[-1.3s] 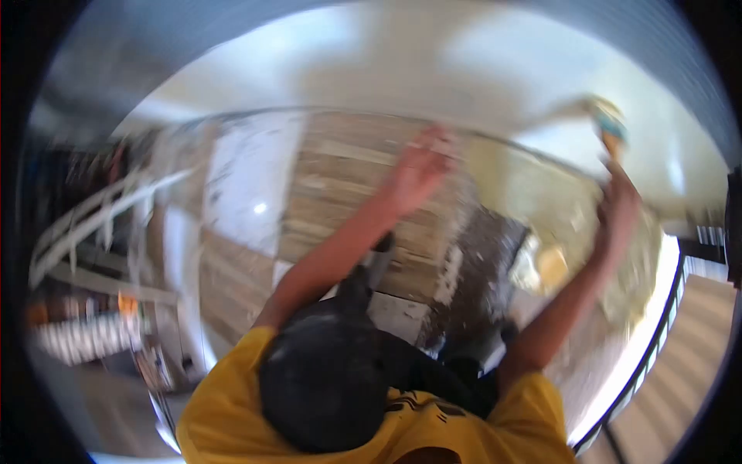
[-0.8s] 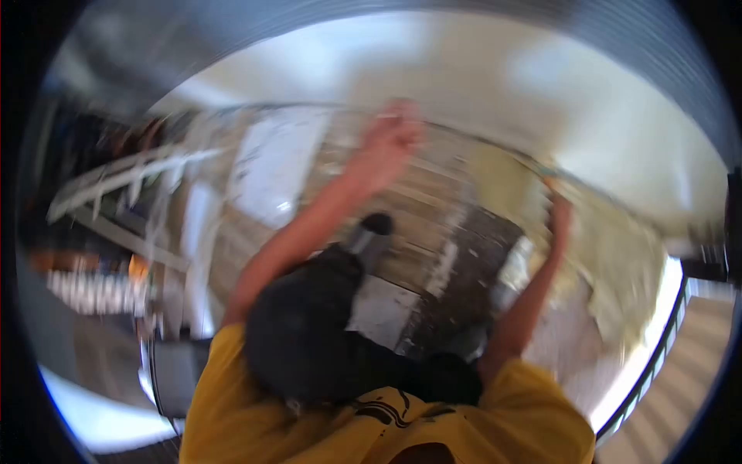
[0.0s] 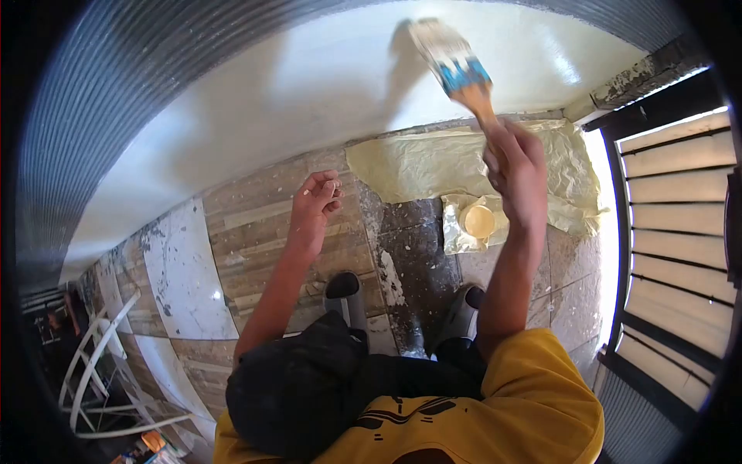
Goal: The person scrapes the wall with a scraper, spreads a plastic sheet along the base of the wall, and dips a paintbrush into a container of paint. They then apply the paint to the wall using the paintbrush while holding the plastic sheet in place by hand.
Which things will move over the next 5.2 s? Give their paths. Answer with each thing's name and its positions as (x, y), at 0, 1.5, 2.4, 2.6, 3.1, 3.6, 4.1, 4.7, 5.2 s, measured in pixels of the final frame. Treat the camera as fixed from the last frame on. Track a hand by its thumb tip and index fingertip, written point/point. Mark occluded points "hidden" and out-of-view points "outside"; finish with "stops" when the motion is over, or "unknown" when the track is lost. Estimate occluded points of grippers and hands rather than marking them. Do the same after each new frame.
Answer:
paintbrush with wooden handle and blue ferrule: (467, 85) (472, 95) (520, 59) (560, 83) (507, 229) (501, 226) (491, 228) (512, 243) (480, 162)
left hand: (330, 185)/(335, 177) (349, 240)/(352, 236) (353, 244)/(355, 240) (356, 238)/(358, 235) (345, 215)/(348, 207) (402, 253)/(408, 242) (408, 264)/(416, 253) (395, 261)/(402, 249) (371, 269)/(376, 256)
right hand: (489, 125)/(471, 133) (479, 113)/(473, 120) (533, 96)/(518, 101) (588, 135)/(571, 137) (527, 246)/(529, 245) (513, 243)/(514, 234) (505, 244)/(503, 236) (534, 257)/(531, 265) (503, 188)/(492, 196)

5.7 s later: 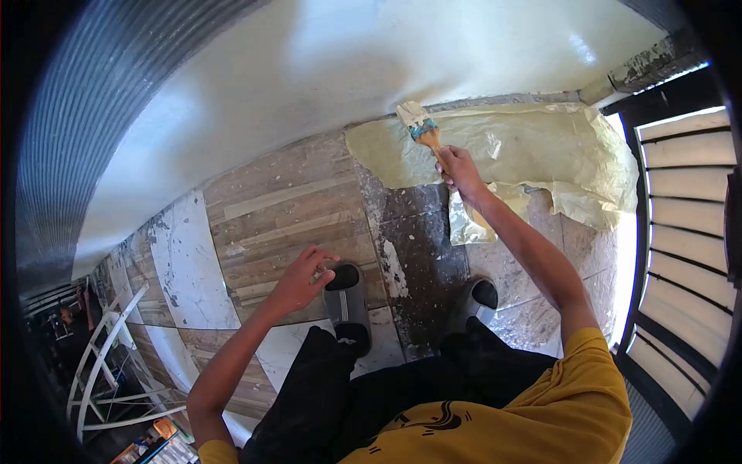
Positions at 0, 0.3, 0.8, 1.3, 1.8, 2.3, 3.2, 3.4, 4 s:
paintbrush with wooden handle and blue ferrule: (425, 132) (414, 108) (402, 56) (469, 135) (494, 45) (462, 112) (530, 134) (518, 73) (494, 124)
left hand: (332, 275)/(335, 260) (326, 267)/(329, 252) (340, 257)/(346, 242) (347, 251)/(353, 238) (351, 251)/(356, 236) (360, 246)/(364, 233) (368, 250)/(373, 237) (385, 252)/(390, 238) (380, 262)/(383, 249)
right hand: (439, 149)/(435, 160) (425, 124)/(423, 135) (427, 84)/(414, 100) (478, 151)/(471, 162) (512, 80)/(498, 97) (469, 127)/(469, 141) (542, 155)/(537, 170) (530, 97)/(529, 110) (507, 138)/(500, 150)

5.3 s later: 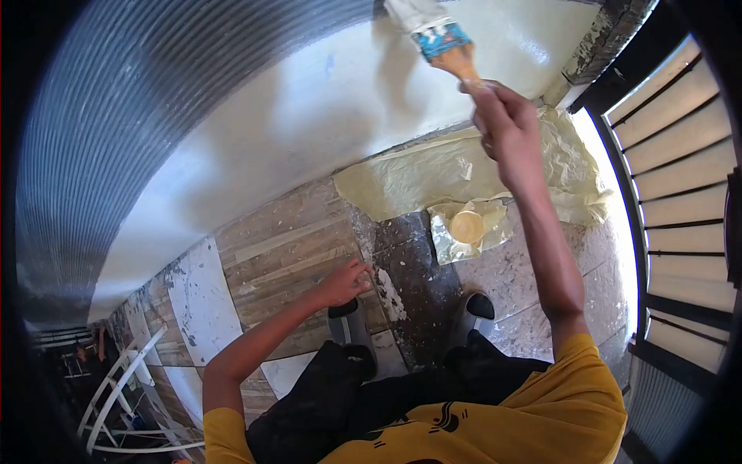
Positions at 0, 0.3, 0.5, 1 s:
paintbrush with wooden handle and blue ferrule: (446, 49) (448, 152) (441, 131) (476, 145)
right hand: (476, 91)/(461, 105) (468, 172)/(463, 182) (450, 143)/(450, 154) (488, 156)/(489, 169)

